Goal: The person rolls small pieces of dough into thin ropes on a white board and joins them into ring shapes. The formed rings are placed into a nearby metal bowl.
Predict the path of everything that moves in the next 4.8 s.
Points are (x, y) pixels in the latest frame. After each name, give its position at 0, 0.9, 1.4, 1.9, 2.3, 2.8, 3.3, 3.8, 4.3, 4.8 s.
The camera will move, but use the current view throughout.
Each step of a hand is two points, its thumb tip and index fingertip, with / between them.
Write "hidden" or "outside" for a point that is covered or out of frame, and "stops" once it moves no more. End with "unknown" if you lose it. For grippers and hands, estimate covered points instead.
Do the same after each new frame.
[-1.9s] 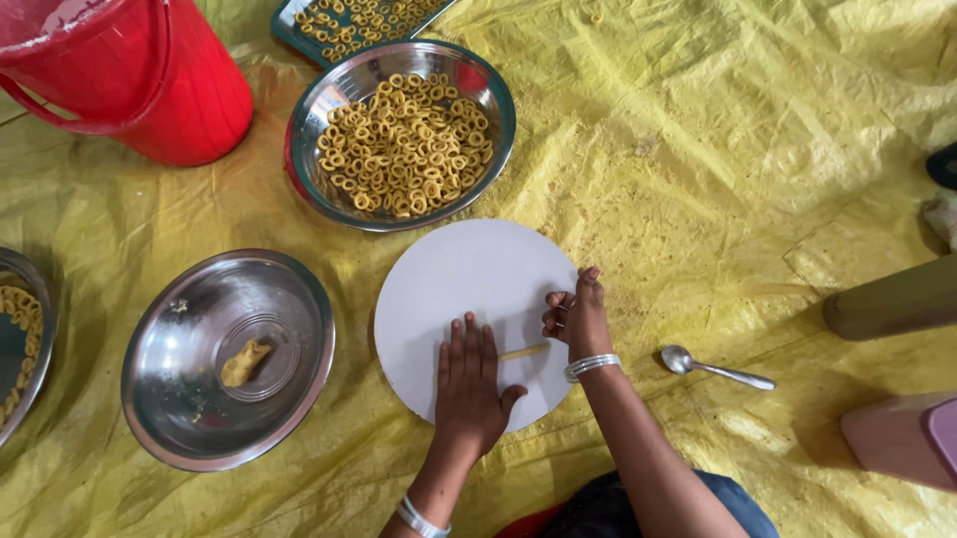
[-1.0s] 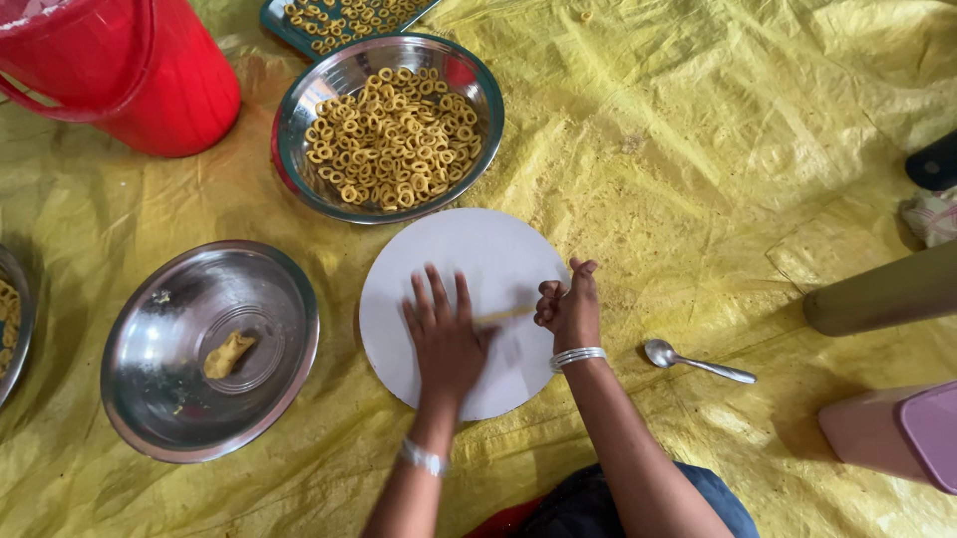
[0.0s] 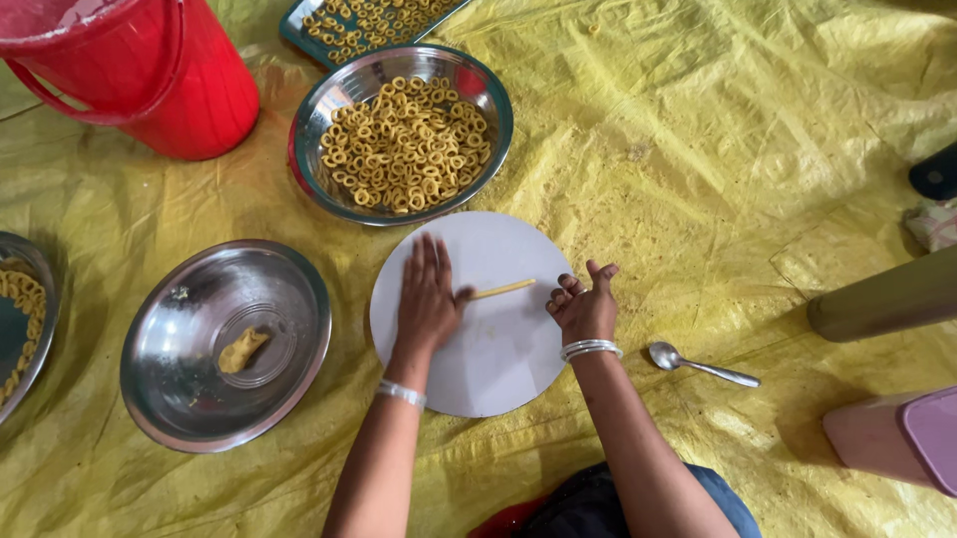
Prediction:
thin yellow dough rope: (476, 296) (496, 337) (486, 294) (488, 298) (489, 314) (486, 277) (486, 332) (478, 290) (447, 315) (443, 316)
left hand: (481, 287)/(439, 235) (523, 390)/(474, 332) (505, 294)/(460, 245) (509, 248)/(458, 211) (531, 306)/(488, 255) (506, 215)/(457, 179) (536, 317)/(489, 268) (453, 305)/(435, 286) (400, 331)/(398, 327) (537, 250)/(489, 204)

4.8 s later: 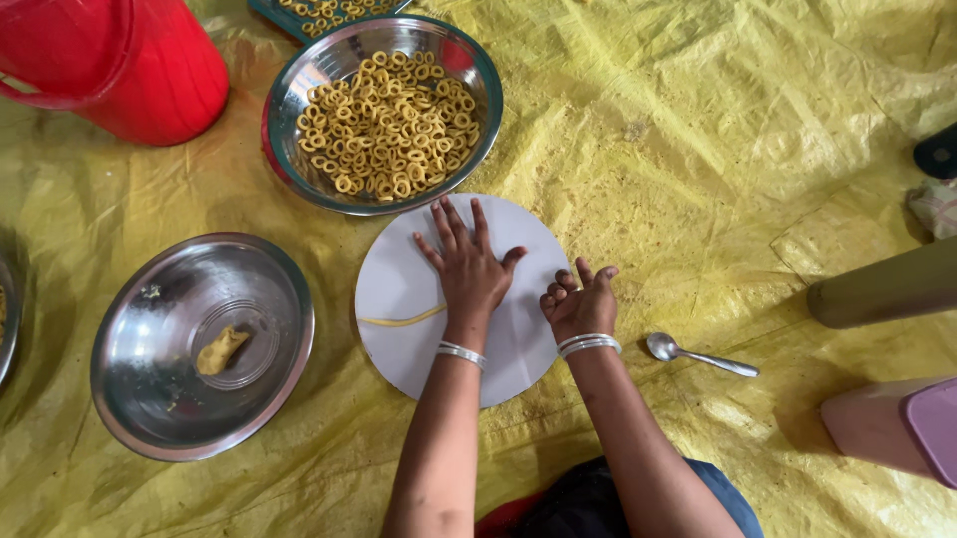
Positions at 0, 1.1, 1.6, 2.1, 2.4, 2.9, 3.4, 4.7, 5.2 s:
thin yellow dough rope: (428, 314) (444, 361) (432, 325) (423, 304) (438, 338) (430, 299) (429, 311) (435, 309) (434, 297)
left hand: (527, 242)/(475, 193) (542, 332)/(491, 289) (528, 266)/(474, 224) (522, 243)/(476, 189) (523, 341)/(466, 288) (503, 260)/(458, 205) (528, 262)/(479, 217) (454, 318)/(402, 276) (444, 317)/(396, 276)
right hand: (617, 267)/(577, 259) (619, 271)/(584, 268) (615, 274)/(581, 276) (612, 273)/(579, 274) (612, 276)/(579, 277) (614, 277)/(580, 277) (614, 282)/(581, 278) (446, 274)/(474, 216) (442, 247)/(478, 200)

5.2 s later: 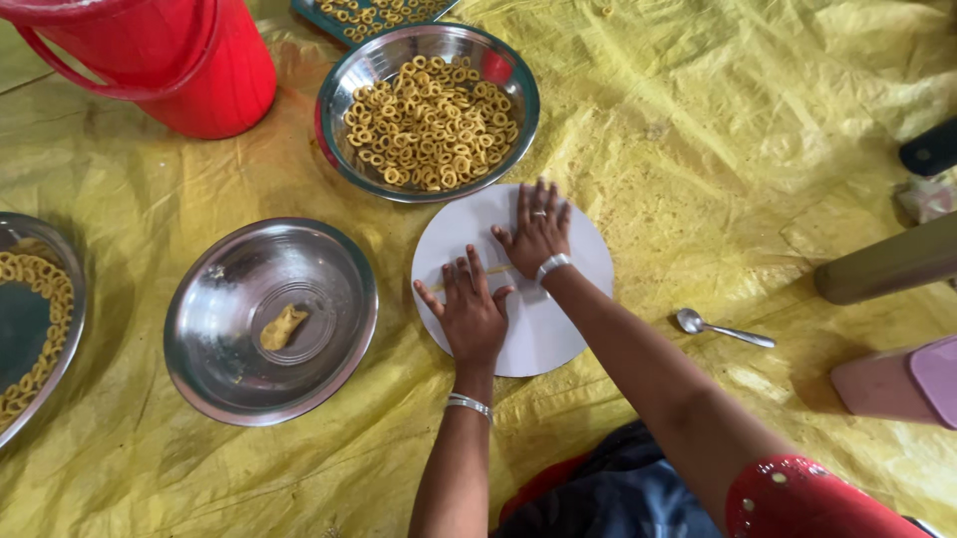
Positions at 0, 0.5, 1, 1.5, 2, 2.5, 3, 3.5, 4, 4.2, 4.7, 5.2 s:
thin yellow dough rope: (495, 271) (511, 284) (509, 283) (512, 283) (513, 281) (505, 275) stops
left hand: (513, 282)/(470, 246) (508, 280)/(471, 249) (504, 285)/(473, 260) (503, 282)/(474, 259) (500, 281)/(478, 257) (504, 279)/(480, 253) (520, 285)/(498, 262) (516, 287)/(504, 279) (493, 283)/(490, 254) (499, 279)/(487, 252) (491, 276)/(474, 252) (489, 276)/(471, 254)
right hand: (496, 228)/(528, 186) (519, 317)/(543, 265) (512, 317)/(539, 256) (515, 323)/(547, 262) (515, 326)/(543, 262) (529, 308)/(557, 258) (523, 298)/(552, 238) (539, 315)/(569, 253) (515, 329)/(534, 269) (511, 324)/(531, 261) (519, 324)/(521, 272) (506, 333)/(523, 268)

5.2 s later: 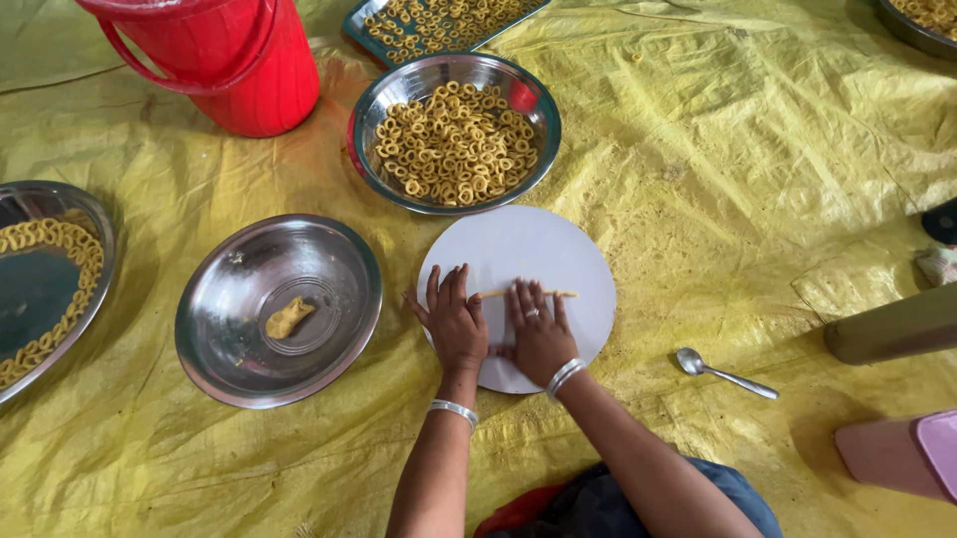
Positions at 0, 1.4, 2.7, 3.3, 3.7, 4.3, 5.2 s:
right hand: (491, 348)/(516, 286) (514, 344)/(547, 292) (528, 317)/(574, 272) (531, 329)/(562, 286) (531, 322)/(561, 282) (515, 317)/(542, 270) (500, 339)/(530, 279)

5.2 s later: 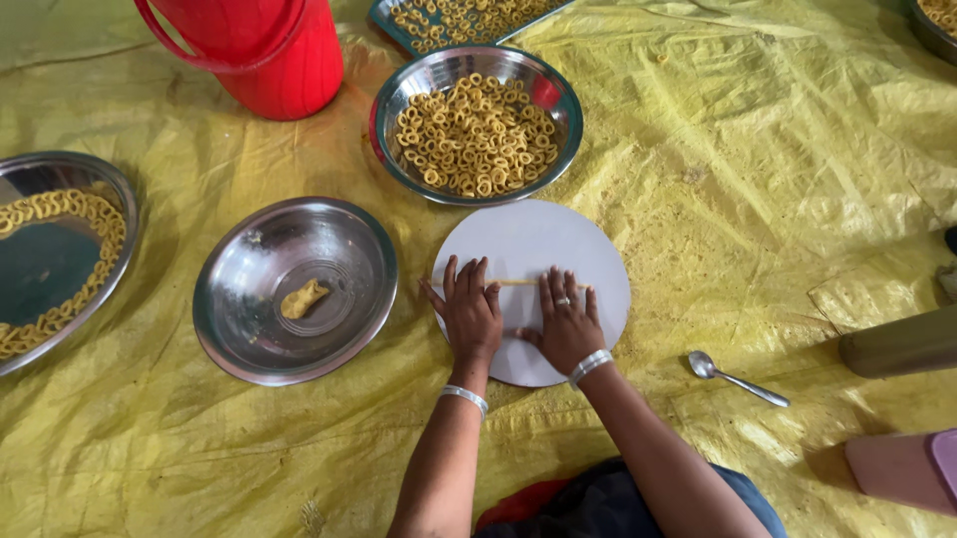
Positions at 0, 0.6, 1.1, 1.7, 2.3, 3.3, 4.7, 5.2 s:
right hand: (513, 331)/(546, 273) (501, 342)/(522, 282) (497, 336)/(515, 272) (516, 358)/(543, 295) (513, 337)/(540, 277) (510, 326)/(538, 270) (511, 346)/(548, 287) (511, 331)/(547, 275)

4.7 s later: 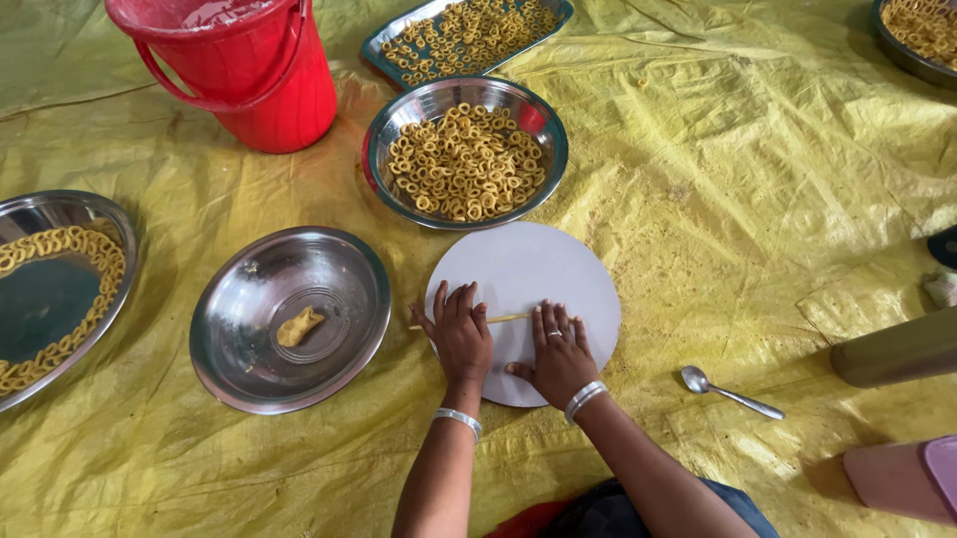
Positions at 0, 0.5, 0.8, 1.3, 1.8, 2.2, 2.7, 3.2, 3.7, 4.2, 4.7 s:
left hand: (482, 300)/(474, 287) (481, 301)/(473, 287) (481, 301)/(473, 287) (482, 301)/(475, 287) (481, 300)/(472, 286) (481, 299)/(474, 288) (483, 300)/(475, 288) (482, 302)/(476, 289) (498, 304)/(482, 285) (547, 335)/(519, 295) (556, 324)/(528, 282)
right hand: (506, 367)/(542, 307) (506, 352)/(540, 296) (509, 370)/(545, 312) (513, 355)/(553, 300) (547, 355)/(588, 313) (542, 358)/(579, 315) (530, 355)/(561, 305) (509, 346)/(549, 288) (517, 360)/(558, 306) (631, 267)/(630, 260) (665, 262)/(626, 257)

